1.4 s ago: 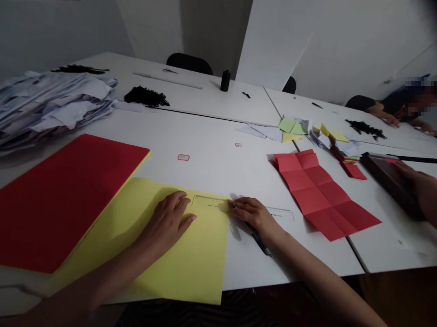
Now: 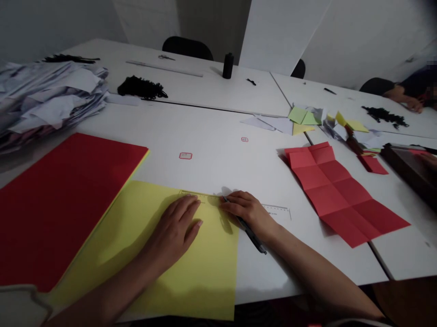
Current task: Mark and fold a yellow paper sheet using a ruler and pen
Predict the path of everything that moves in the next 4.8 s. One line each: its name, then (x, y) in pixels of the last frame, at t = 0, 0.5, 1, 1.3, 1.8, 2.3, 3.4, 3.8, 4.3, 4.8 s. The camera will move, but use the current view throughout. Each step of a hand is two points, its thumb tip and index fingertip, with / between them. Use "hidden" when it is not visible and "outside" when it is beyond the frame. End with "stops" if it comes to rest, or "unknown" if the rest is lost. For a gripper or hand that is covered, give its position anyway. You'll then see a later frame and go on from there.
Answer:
yellow paper sheet: (161, 247) (161, 246) (161, 249) (161, 249) (162, 248) (162, 248) (164, 253) stops
black pen: (247, 230) (247, 230) (247, 231) (247, 231) (247, 231) (248, 231) (205, 171) (200, 171) (198, 172) (209, 162)
right hand: (229, 212)/(218, 208) (228, 212)/(218, 207) (228, 212)/(218, 209) (229, 212)/(218, 208) (229, 212)/(218, 207) (229, 211)/(219, 207) (177, 187)/(186, 185) (180, 188)/(190, 188) (179, 188)/(189, 189) (180, 172)/(191, 175)

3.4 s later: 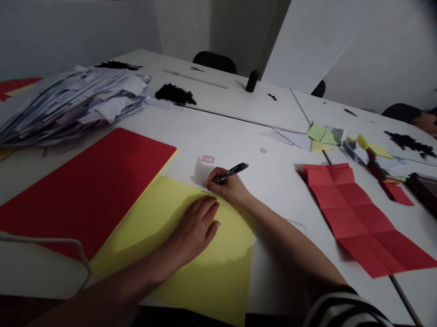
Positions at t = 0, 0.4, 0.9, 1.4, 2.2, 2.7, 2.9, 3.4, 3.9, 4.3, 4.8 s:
yellow paper sheet: (186, 243) (186, 245) (187, 246) (188, 246) (213, 256) (222, 254) (221, 253) (221, 250) stops
black pen: (229, 174) (224, 173) (223, 173) (235, 165) (295, 262) (273, 245) (268, 239) stops
clear plastic ruler: (251, 213) (249, 212) (250, 212) (251, 212) (273, 227) (260, 218) (257, 216) stops
right hand: (204, 185)/(211, 184) (205, 186)/(214, 187) (204, 186)/(213, 188) (209, 171)/(217, 175) (277, 241)/(264, 230) (257, 225)/(247, 219) (250, 221)/(245, 215) (250, 218)/(243, 211) stops

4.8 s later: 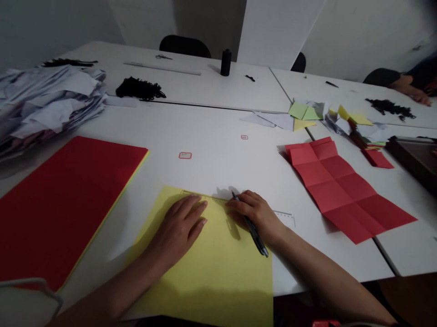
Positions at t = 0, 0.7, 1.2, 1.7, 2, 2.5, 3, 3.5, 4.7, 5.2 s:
yellow paper sheet: (204, 251) (204, 253) (203, 253) (203, 253) (204, 254) (202, 256) (200, 256) (201, 257) (201, 269) (216, 263)
black pen: (252, 228) (252, 228) (252, 228) (252, 228) (252, 228) (230, 183) (203, 172) (202, 174) (254, 239) (239, 224)
clear plastic ruler: (238, 208) (239, 209) (239, 208) (238, 208) (238, 208) (233, 210) (232, 211) (233, 210) (234, 219) (236, 201)
left hand: (203, 219)/(208, 204) (203, 221)/(208, 206) (203, 220)/(208, 205) (204, 220)/(208, 205) (203, 220)/(208, 205) (204, 222)/(208, 207) (202, 221)/(208, 208) (203, 221)/(209, 208) (216, 256)/(221, 236) (205, 257)/(198, 232)
right hand: (233, 212)/(226, 207) (233, 214)/(226, 208) (233, 213)/(226, 207) (233, 213)/(226, 207) (233, 213)/(226, 207) (200, 189)/(201, 193) (180, 185)/(191, 188) (181, 188)/(192, 189) (241, 224)/(225, 220) (244, 207)/(233, 201)

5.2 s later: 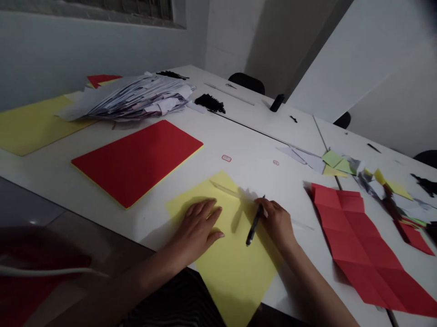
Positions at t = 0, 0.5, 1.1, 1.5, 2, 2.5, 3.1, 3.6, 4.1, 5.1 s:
yellow paper sheet: (229, 242) (223, 243) (225, 230) stops
black pen: (255, 223) (251, 213) (250, 220) (261, 220) (259, 221) (260, 221) (262, 219) stops
clear plastic ruler: (258, 203) (250, 193) (255, 200) stops
left hand: (221, 233)/(222, 212) (224, 233)/(236, 227) (234, 214)/(238, 198) (232, 214)/(236, 195) (232, 214)/(235, 193) stops
right hand: (263, 211)/(255, 203) (257, 201)/(250, 193) (253, 206)/(250, 200) (260, 208)/(254, 201) (257, 209)/(255, 208) (259, 208)/(254, 207) (264, 206)/(258, 205) stops

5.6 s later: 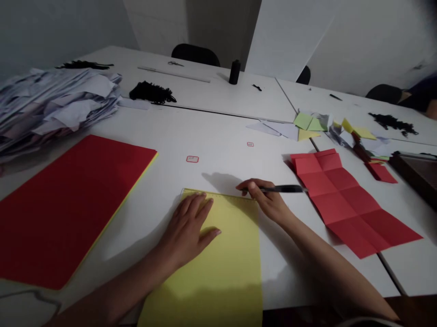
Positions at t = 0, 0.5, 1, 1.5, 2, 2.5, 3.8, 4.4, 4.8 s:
yellow paper sheet: (211, 256) (210, 254) (211, 256) (210, 257) (209, 258) (209, 259) (210, 248) stops
black pen: (274, 189) (234, 175) (234, 175) (234, 175) (258, 198) (292, 225) (291, 214) stops
clear plastic ruler: (236, 202) (234, 202) (235, 202) (235, 202) (234, 201) (260, 207) (274, 207) stops
left hand: (217, 229)/(212, 202) (218, 228)/(213, 202) (218, 228)/(213, 201) (218, 228)/(214, 201) (217, 226)/(213, 202) (216, 226)/(215, 202) (244, 227)/(243, 205) stops
right hand: (246, 184)/(238, 191) (213, 184)/(223, 187) (214, 185)/(225, 188) (212, 184)/(223, 188) (236, 189)/(231, 187) (273, 214)/(264, 212) (273, 210)/(269, 202) stops

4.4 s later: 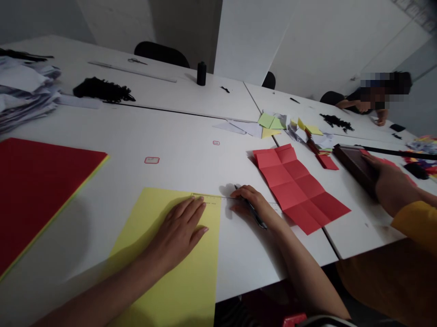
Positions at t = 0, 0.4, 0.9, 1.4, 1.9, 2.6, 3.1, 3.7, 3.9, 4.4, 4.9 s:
yellow paper sheet: (166, 254) (166, 253) (166, 253) (167, 256) (165, 259) (165, 260) (166, 260) (166, 267) (164, 268) (166, 265) (168, 251)
black pen: (251, 208) (252, 207) (252, 207) (257, 188) (215, 177) (214, 178) (214, 178) (263, 165) (243, 198) (250, 211) (248, 209)
clear plastic ruler: (236, 203) (235, 202) (235, 202) (234, 202) (237, 206) (238, 206) (238, 206) (234, 205) (229, 202) (226, 198) (228, 194)
left hand: (206, 227)/(206, 206) (207, 227)/(207, 205) (206, 227)/(206, 205) (206, 228)/(208, 207) (206, 228)/(207, 208) (205, 227)/(206, 207) (206, 228)/(207, 207) (205, 230)/(207, 209) (203, 225)/(205, 207) (158, 194)/(161, 187) (170, 219)/(176, 206)
right hand: (234, 206)/(231, 198) (235, 206)/(231, 198) (235, 205)/(231, 197) (232, 190)/(226, 189) (192, 188)/(201, 188) (194, 189)/(202, 189) (194, 189)/(201, 189) (239, 154)/(232, 155) (225, 192)/(222, 187) (236, 206)/(229, 197) (240, 202)/(231, 194)

